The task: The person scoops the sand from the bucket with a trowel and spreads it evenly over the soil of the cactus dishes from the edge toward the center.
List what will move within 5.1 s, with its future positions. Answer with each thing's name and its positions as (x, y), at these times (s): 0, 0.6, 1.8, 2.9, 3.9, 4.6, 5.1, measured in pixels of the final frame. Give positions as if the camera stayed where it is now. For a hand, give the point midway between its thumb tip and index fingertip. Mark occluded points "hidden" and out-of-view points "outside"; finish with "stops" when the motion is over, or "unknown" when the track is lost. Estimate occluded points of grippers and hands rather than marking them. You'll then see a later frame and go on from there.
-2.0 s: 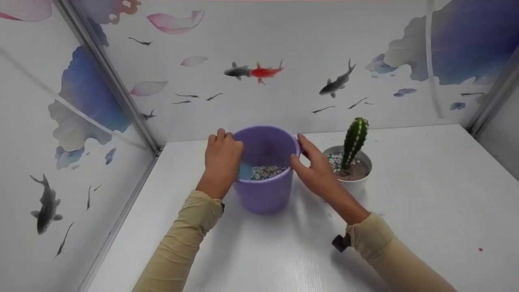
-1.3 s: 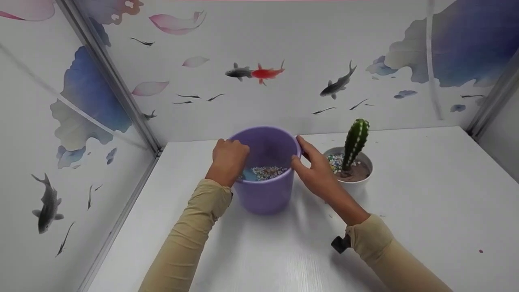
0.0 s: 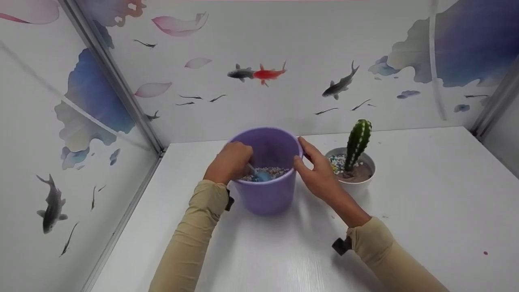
light blue trowel: (259, 174) (266, 168) (269, 159) (264, 151) (279, 145) (299, 147) (309, 153)
left hand: (256, 170) (261, 166) (259, 159) (252, 156) (266, 149) (285, 151) (295, 155)
right hand: (301, 148) (300, 148) (301, 147) (302, 151) (358, 147) (372, 150) (358, 168)

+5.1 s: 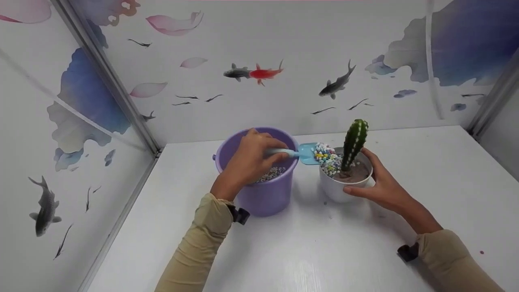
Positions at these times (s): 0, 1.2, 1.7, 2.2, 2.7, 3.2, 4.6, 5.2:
light blue trowel: (306, 153) (316, 158) (316, 160) stops
left hand: (292, 156) (304, 157) stops

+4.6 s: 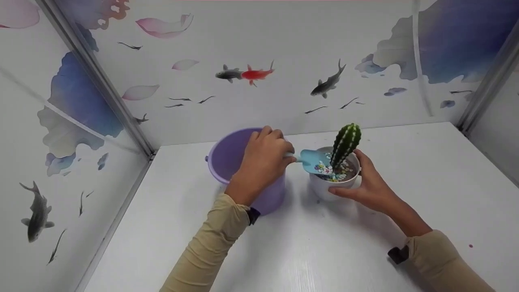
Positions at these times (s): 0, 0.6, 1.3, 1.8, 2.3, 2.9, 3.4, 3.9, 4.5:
light blue trowel: (309, 161) (310, 161) (307, 156) (304, 154) (309, 156) (297, 143) (270, 141) (252, 151) (249, 167)
left hand: (298, 159) (298, 158) (294, 150) (289, 148) (294, 149) (279, 143) (255, 147) (240, 155) (240, 164)
right hand: (345, 168) (342, 170) (344, 170) (344, 170) (344, 170) (360, 153) (376, 142) (320, 163) (287, 154)

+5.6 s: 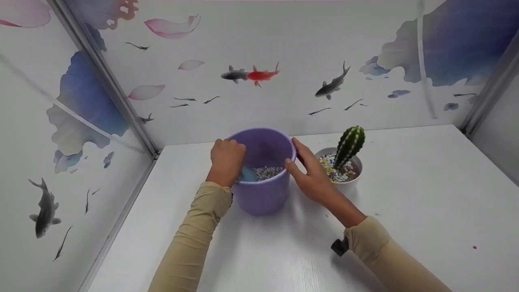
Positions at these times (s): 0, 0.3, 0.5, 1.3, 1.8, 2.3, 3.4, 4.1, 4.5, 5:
light blue trowel: (247, 174) (250, 173) (251, 174) (253, 174) (258, 173) (261, 170) (257, 163) (258, 157) (264, 152) (266, 150)
left hand: (241, 158) (243, 169) (242, 167) (247, 172) (253, 172) (257, 169) (247, 161) (245, 160) (250, 156) (252, 154)
right hand: (293, 149) (293, 150) (293, 149) (293, 150) (293, 150) (293, 150) (294, 149) (295, 153) (307, 156) (340, 160)

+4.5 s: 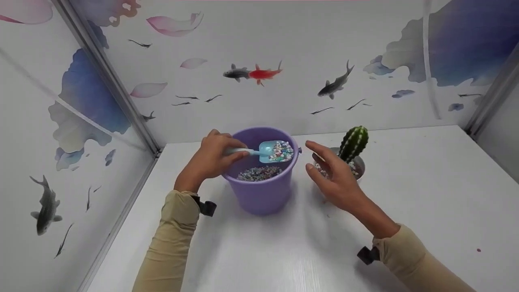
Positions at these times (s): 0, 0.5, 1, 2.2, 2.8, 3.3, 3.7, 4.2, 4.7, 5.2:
light blue trowel: (266, 152) (268, 149) (280, 149) (302, 148) (305, 148) (305, 148) (306, 148) stops
left hand: (252, 155) (254, 153) (265, 152) (288, 149) (293, 148) (294, 146) (296, 146) stops
right hand: (310, 156) (342, 160) (386, 151) (354, 168) unknown

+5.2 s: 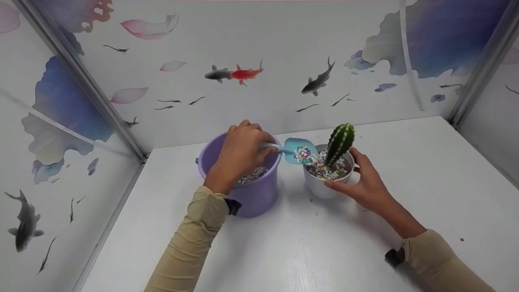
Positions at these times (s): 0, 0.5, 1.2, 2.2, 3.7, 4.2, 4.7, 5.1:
light blue trowel: (292, 150) (294, 151) (298, 155) (299, 155) (297, 155) (300, 156) stops
left hand: (280, 149) (282, 150) (286, 152) (286, 153) (286, 153) (289, 154) (291, 157) (292, 156)

